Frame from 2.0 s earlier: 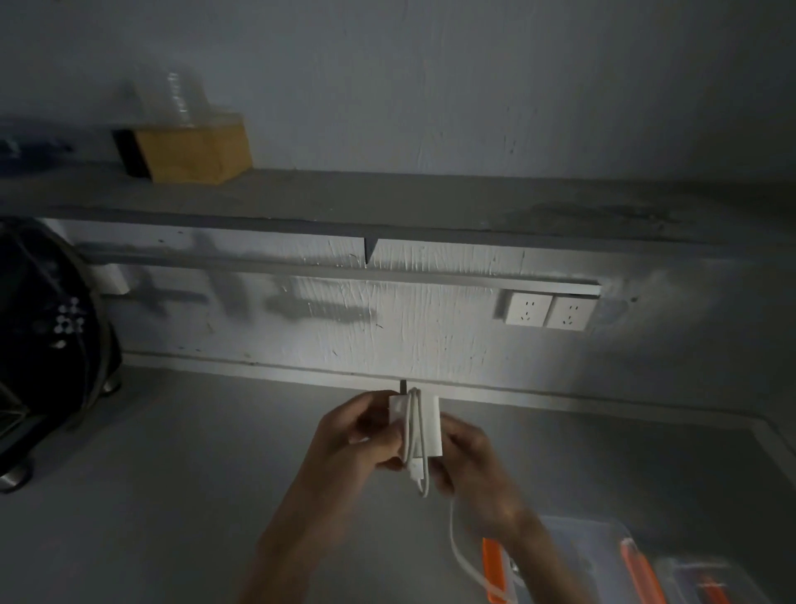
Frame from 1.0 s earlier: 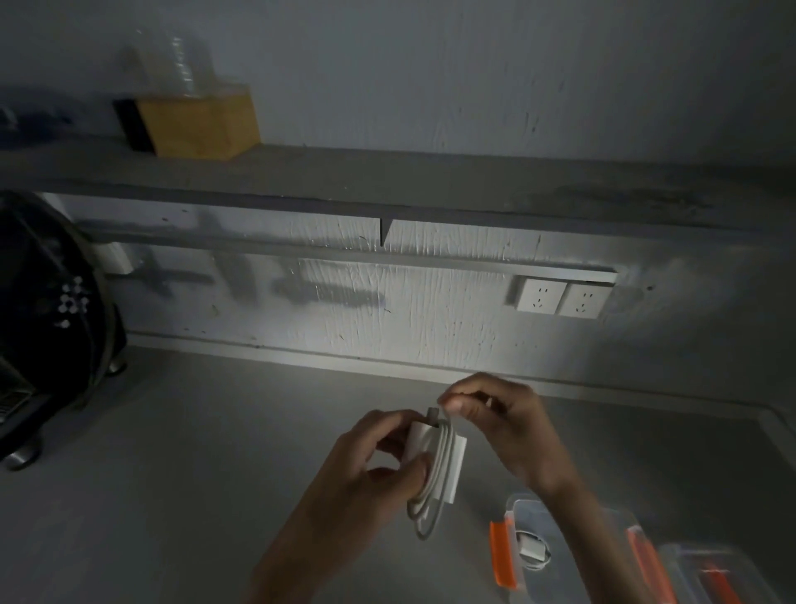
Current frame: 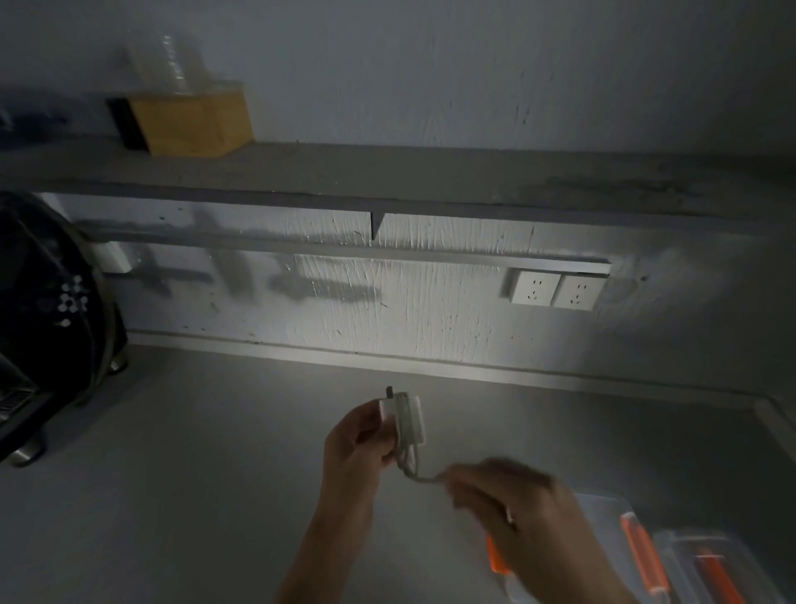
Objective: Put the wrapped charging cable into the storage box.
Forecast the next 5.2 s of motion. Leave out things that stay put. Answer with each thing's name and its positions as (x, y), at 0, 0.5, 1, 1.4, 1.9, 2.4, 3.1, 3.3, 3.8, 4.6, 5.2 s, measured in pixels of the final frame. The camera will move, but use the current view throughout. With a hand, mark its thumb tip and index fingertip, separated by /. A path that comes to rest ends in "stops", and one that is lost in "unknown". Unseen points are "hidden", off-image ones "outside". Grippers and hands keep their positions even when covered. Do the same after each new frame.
white charger with wrapped cable: (404, 425) (426, 452) (423, 445) (426, 431) (414, 410) (386, 425) (395, 440) (406, 453) (412, 455) (405, 471) (370, 460)
left hand: (398, 425)/(409, 412) (416, 449)/(425, 424) (414, 438)/(435, 424) (416, 426)/(435, 403) (417, 431)/(424, 425) (384, 427)/(400, 417) (398, 447)/(420, 432) (412, 462)/(429, 439) (410, 461)/(410, 435) (401, 465)/(410, 445) (354, 446)/(401, 462)
right hand: (454, 488)/(439, 473) (461, 403)/(453, 398) (445, 375)/(441, 375) (437, 405)/(428, 414) (432, 450)/(421, 429) (408, 479)/(409, 451) (439, 478)/(440, 476) (447, 477)/(438, 475) (446, 472)/(446, 474) (415, 463)/(412, 449) (403, 447)/(397, 433)

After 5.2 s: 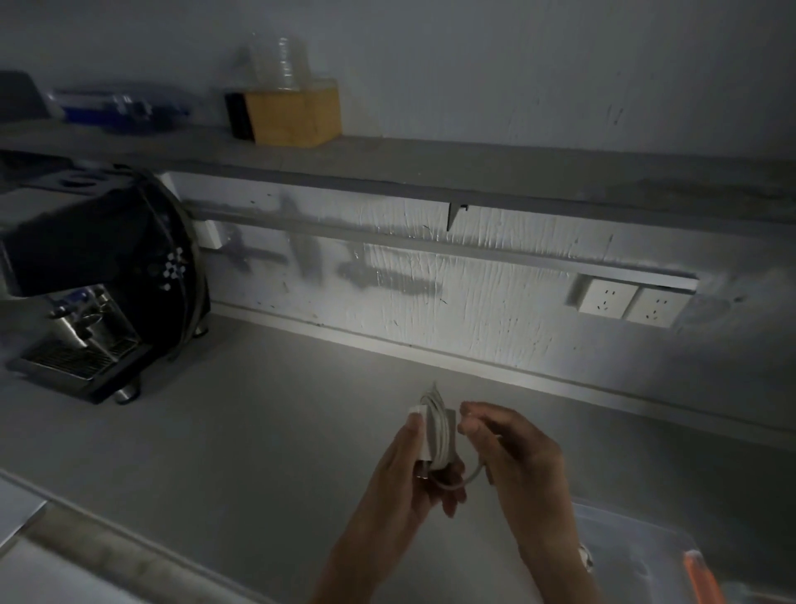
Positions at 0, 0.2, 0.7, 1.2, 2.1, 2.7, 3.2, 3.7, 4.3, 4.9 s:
white charger with wrapped cable: (432, 433) (435, 427) (469, 441) (488, 454) (556, 523) (635, 570) (607, 575) (605, 579) (607, 579) (596, 582)
small white charger with coiled cable: (586, 558) (586, 558) (586, 558) (586, 558) (586, 558) (586, 558) (586, 558) (567, 550) (561, 558) (547, 562)
left hand: (419, 417)/(459, 442) (420, 410)/(454, 429) (475, 425)/(484, 443) (496, 439)/(514, 465) (553, 453)/(592, 556) (685, 580)/(666, 562) (647, 576)/(640, 578) (585, 543)/(566, 544) (582, 546)/(569, 554) (611, 564)/(611, 564)
right hand: (464, 427)/(461, 411) (469, 442)/(451, 415) (497, 438)/(495, 404) (503, 404)/(508, 397) (601, 519)/(592, 510) (706, 577)/(678, 559) (623, 568)/(618, 566) (629, 550)/(622, 568) (628, 555)/(632, 568) (659, 577)/(655, 563)

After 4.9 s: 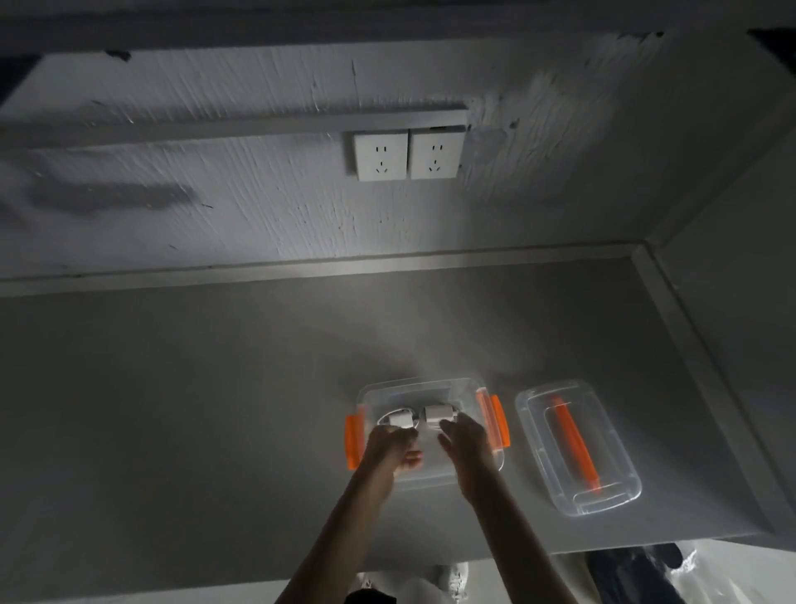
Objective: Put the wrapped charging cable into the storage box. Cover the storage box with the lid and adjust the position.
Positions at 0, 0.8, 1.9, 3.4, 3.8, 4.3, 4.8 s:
clear storage box with orange latches: (427, 431) (415, 449) (417, 462) stops
clear lid with orange handle: (577, 447) (577, 447) (583, 447) (417, 444) (414, 446) (415, 449) (417, 455)
left hand: (412, 434)/(413, 433) (347, 484)/(339, 428) (575, 402)/(537, 384) (351, 444)/(348, 424) (351, 448)/(346, 424) (359, 469)/(348, 433) (396, 445)/(371, 409)
right hand: (452, 427)/(454, 412) (483, 480)/(480, 470) (625, 485)/(620, 487) (479, 436)/(484, 411) (479, 439)/(484, 413) (477, 441)/(483, 412) (438, 442)/(454, 404)

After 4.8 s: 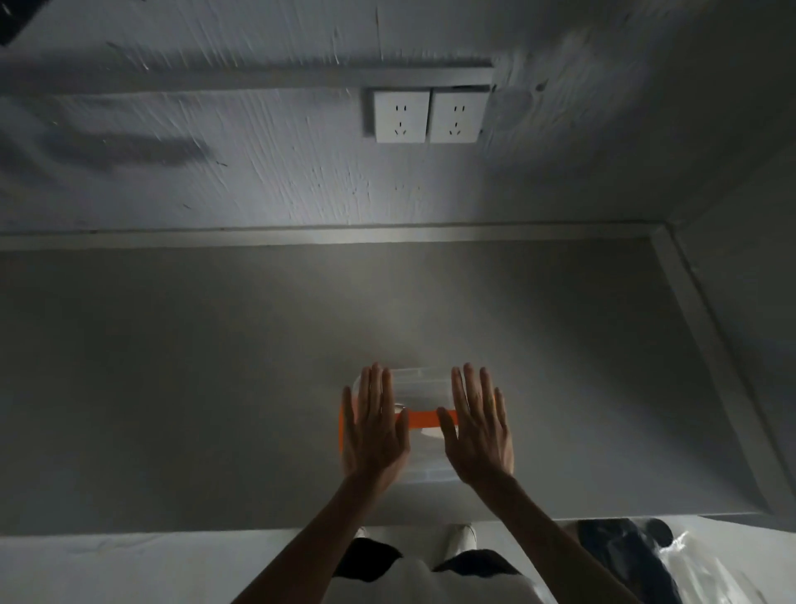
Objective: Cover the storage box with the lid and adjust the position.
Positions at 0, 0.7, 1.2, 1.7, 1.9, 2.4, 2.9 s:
white charger with wrapped cable: (433, 431) (433, 431) (433, 431) (433, 431) (433, 431) (433, 398) (423, 343)
small white charger with coiled cable: (398, 413) (398, 413) (398, 413) (398, 413) (398, 413) (397, 376) (391, 328)
clear storage box with orange latches: (423, 433) (425, 428) (428, 424) (428, 427) (425, 425) (422, 380) (416, 327)
clear lid with orange handle: (423, 418) (423, 418) (423, 417) (424, 419) (424, 418) (423, 370) (417, 315)
left hand: (402, 408)/(379, 373) (394, 432)/(344, 394) (382, 436)/(355, 405) (380, 437)/(355, 404) (380, 435)/(353, 405) (381, 390)/(358, 372) (383, 332)/(366, 323)
right hand: (444, 407)/(462, 372) (462, 420)/(514, 391) (461, 426)/(513, 414) (478, 419)/(483, 416) (471, 417)/(489, 405) (467, 397)/(486, 372) (454, 332)/(472, 319)

